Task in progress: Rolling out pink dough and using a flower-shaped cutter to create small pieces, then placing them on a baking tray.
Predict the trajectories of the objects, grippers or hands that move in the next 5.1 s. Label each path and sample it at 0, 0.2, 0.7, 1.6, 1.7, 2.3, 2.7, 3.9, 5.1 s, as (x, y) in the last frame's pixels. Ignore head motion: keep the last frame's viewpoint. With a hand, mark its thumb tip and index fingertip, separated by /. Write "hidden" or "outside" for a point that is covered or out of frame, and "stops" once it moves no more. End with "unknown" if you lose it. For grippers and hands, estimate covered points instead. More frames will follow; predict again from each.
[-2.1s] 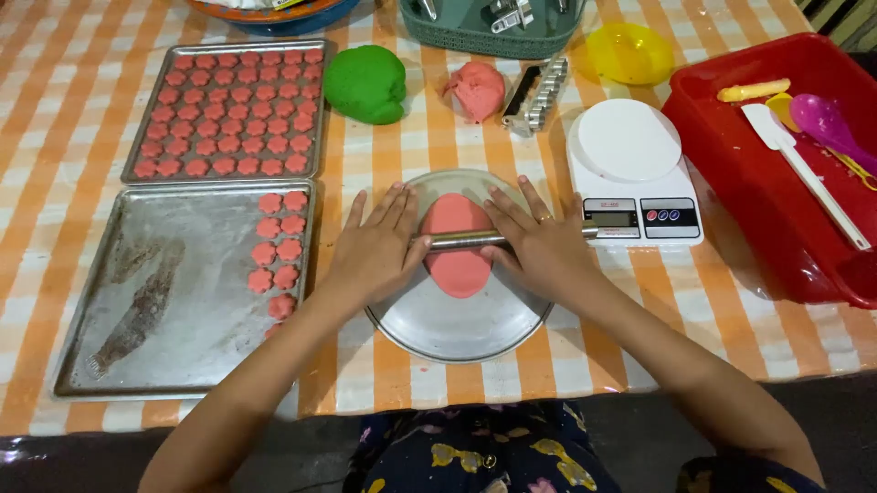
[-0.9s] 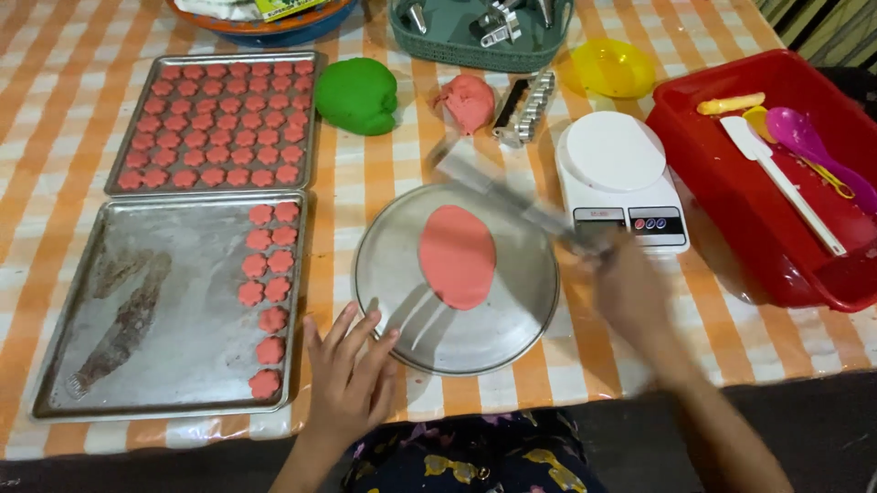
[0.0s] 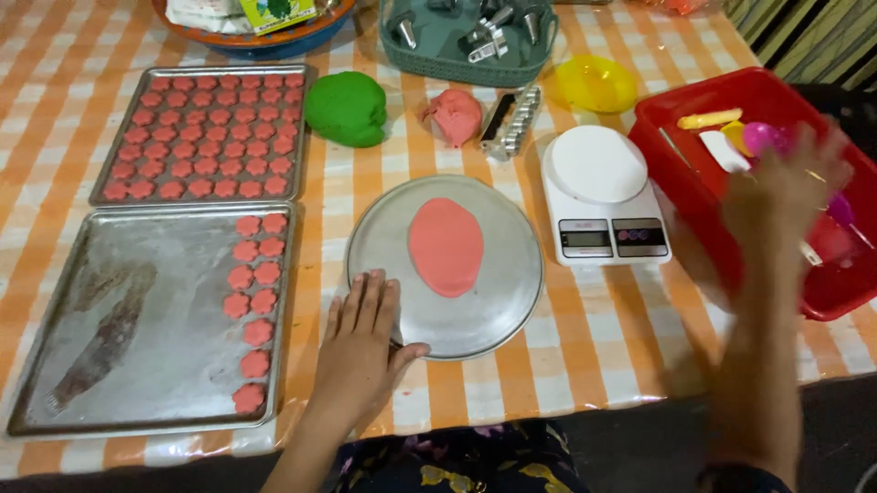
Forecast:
metal flower cutter with black handle: (511, 122) (511, 122) (514, 101) (456, 232) (452, 232) (448, 235) (448, 236) (432, 259) (444, 248)
left hand: (425, 345)/(393, 280) (422, 344)/(389, 283) (421, 341)/(387, 280) (426, 344)/(391, 283) (426, 344)/(391, 283) (425, 345)/(391, 283) (425, 346)/(391, 284) (359, 205)/(357, 154) (470, 196)/(498, 167)
right hand: (751, 181)/(765, 140) (545, 102)/(558, 73) (467, 145)/(483, 113) (461, 231)/(458, 237) (454, 230)/(457, 235) (449, 234)/(456, 241) (451, 238)/(462, 239) (349, 210)/(343, 160) (462, 284)/(455, 225)

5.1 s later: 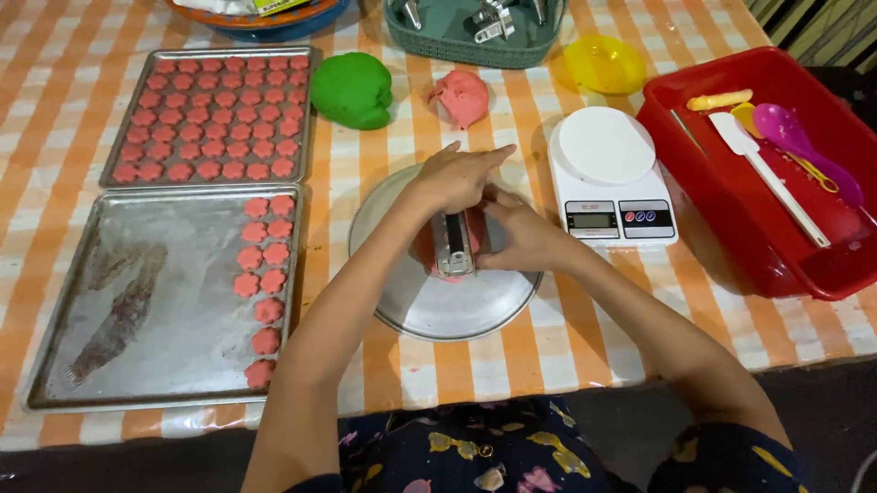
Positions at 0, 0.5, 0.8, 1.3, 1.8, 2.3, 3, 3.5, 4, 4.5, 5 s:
small pink dough scrap: hidden hidden (486, 214) (502, 132) (518, 46) (455, 93) hidden hidden hidden hidden hidden
left hand: (479, 179)/(508, 150) (465, 183)/(507, 134) (458, 178)/(507, 134) (461, 178)/(508, 138) (450, 168)/(511, 129) (471, 172)/(506, 155) (469, 186)/(508, 149) (436, 159)/(463, 150) (414, 197)/(414, 190) (410, 189)/(420, 186) (403, 247)/(404, 247)
right hand: (471, 265)/(465, 207) (489, 192)/(491, 194) (472, 250)/(481, 222) (474, 211)/(470, 183) (535, 47)/(523, 43) (467, 108)/(456, 99) (467, 231)/(442, 224) (474, 225)/(441, 224) stops

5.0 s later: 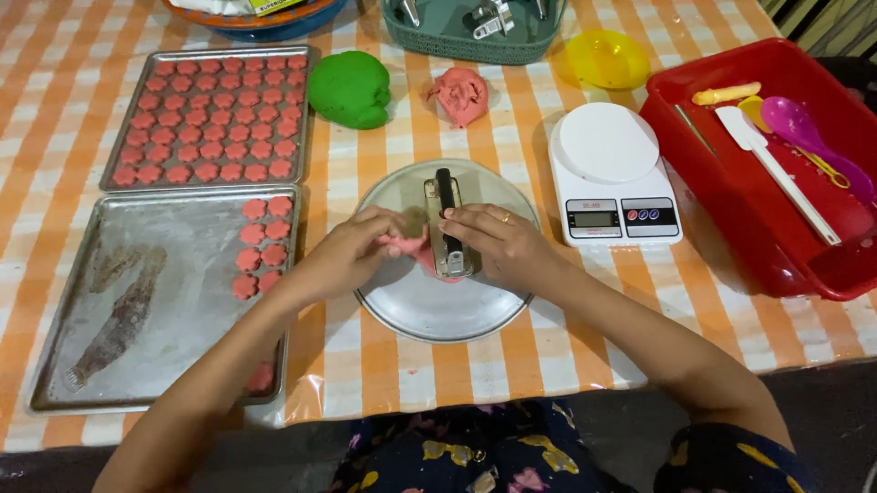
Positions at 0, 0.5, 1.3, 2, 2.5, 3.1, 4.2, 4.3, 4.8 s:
metal flower cutter with black handle: (448, 222) (446, 213) (452, 226) (451, 219) (451, 235) stops
flattened pink dough sheet: (412, 248) (420, 279) (477, 97) (473, 106) hidden hidden hidden hidden hidden
left hand: (400, 250)/(401, 250) (422, 237)/(452, 237) (483, 92)/(478, 78) (471, 133)/(469, 83) (512, 158)/(531, 146) (503, 161)/(525, 150) (501, 163)/(521, 155) stops
right hand: (469, 228)/(438, 225) (462, 236)/(441, 230) (478, 232)/(447, 232) (470, 228)/(446, 225) (474, 224)/(444, 225) (458, 296)/(479, 247) (474, 245)/(472, 226) (473, 245)/(472, 229) (480, 246)/(482, 236)

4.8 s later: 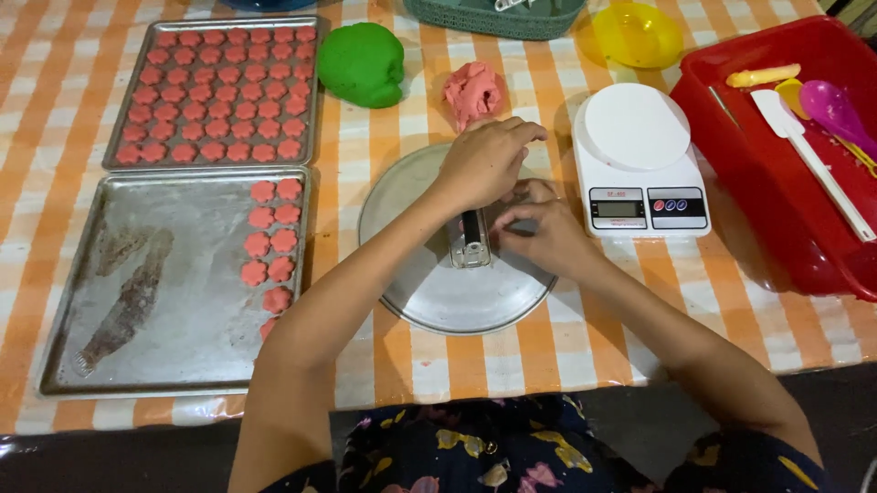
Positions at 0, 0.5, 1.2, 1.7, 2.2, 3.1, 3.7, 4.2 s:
left hand: (519, 150)/(538, 143) (519, 150)/(539, 140) (522, 152)/(538, 143) (521, 151)/(535, 142) (519, 153)/(537, 144) (519, 154)/(537, 144) (521, 151)/(538, 143) (503, 155)/(527, 157)
right hand: (494, 236)/(496, 225) (491, 245)/(484, 221) (491, 218)/(492, 210) (486, 213)/(489, 212) (486, 215)/(491, 210) (518, 216)/(512, 219) (528, 215)/(519, 213) (491, 70)/(477, 74)

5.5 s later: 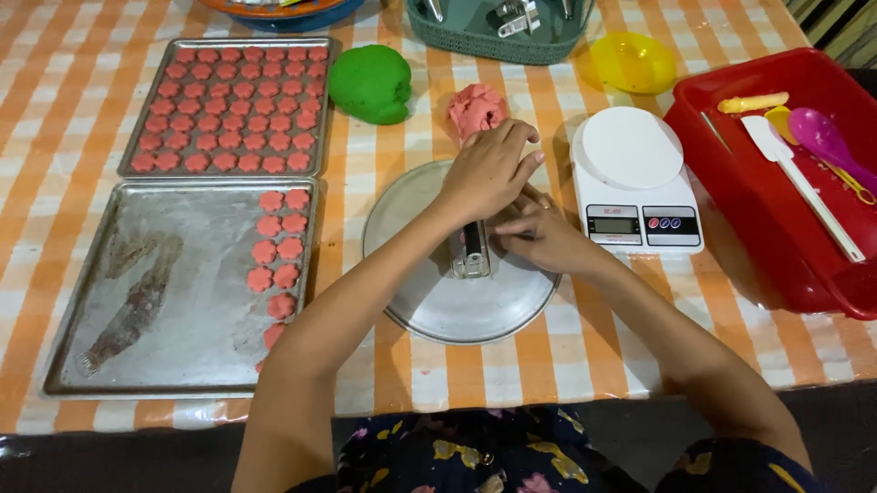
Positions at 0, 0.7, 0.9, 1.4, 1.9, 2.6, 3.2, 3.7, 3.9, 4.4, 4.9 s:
metal flower cutter with black handle: (470, 234) (467, 225) (469, 226) (543, 72) (526, 110) stops
pink dough flower: hidden hidden hidden (460, 193) (466, 192) (468, 192) (258, 260) (253, 307) stops
left hand: (540, 156)/(534, 143) (457, 206)/(432, 178) (464, 293)/(433, 206) (457, 291)/(433, 195) (438, 193)/(471, 196) (463, 189)/(474, 173) (245, 266)/(253, 258) (243, 309)/(247, 294) stops
right hand: (496, 241)/(482, 236) (481, 199)/(474, 164) (462, 217)/(457, 172) (541, 91)/outside (526, 95)/(533, 68) (518, 203)/(505, 191) (511, 206)/(499, 195) stops

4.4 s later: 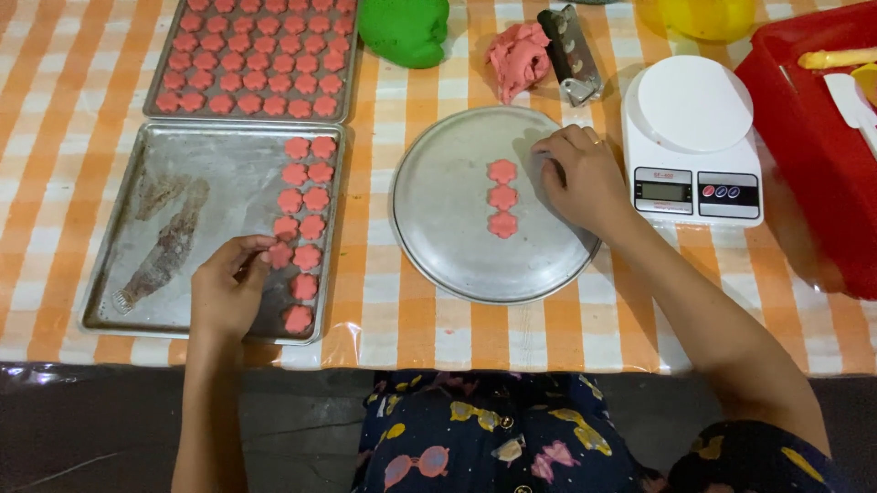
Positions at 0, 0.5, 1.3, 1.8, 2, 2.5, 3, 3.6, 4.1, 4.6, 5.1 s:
pink dough flower: (502, 171) (502, 171) (502, 171) (502, 171) (502, 171) (502, 171) (502, 171) (502, 171) (444, 190) (374, 212) (271, 290)
left hand: (265, 253)/(271, 242) (265, 253)/(270, 243) (270, 258)/(273, 242) (271, 257)/(272, 245) (279, 253)/(276, 243) (285, 257)/(279, 244) (274, 256)/(274, 250) (451, 205)/(463, 188) (503, 196)/(510, 169) (370, 212)/(380, 204) (260, 284)/(261, 276)

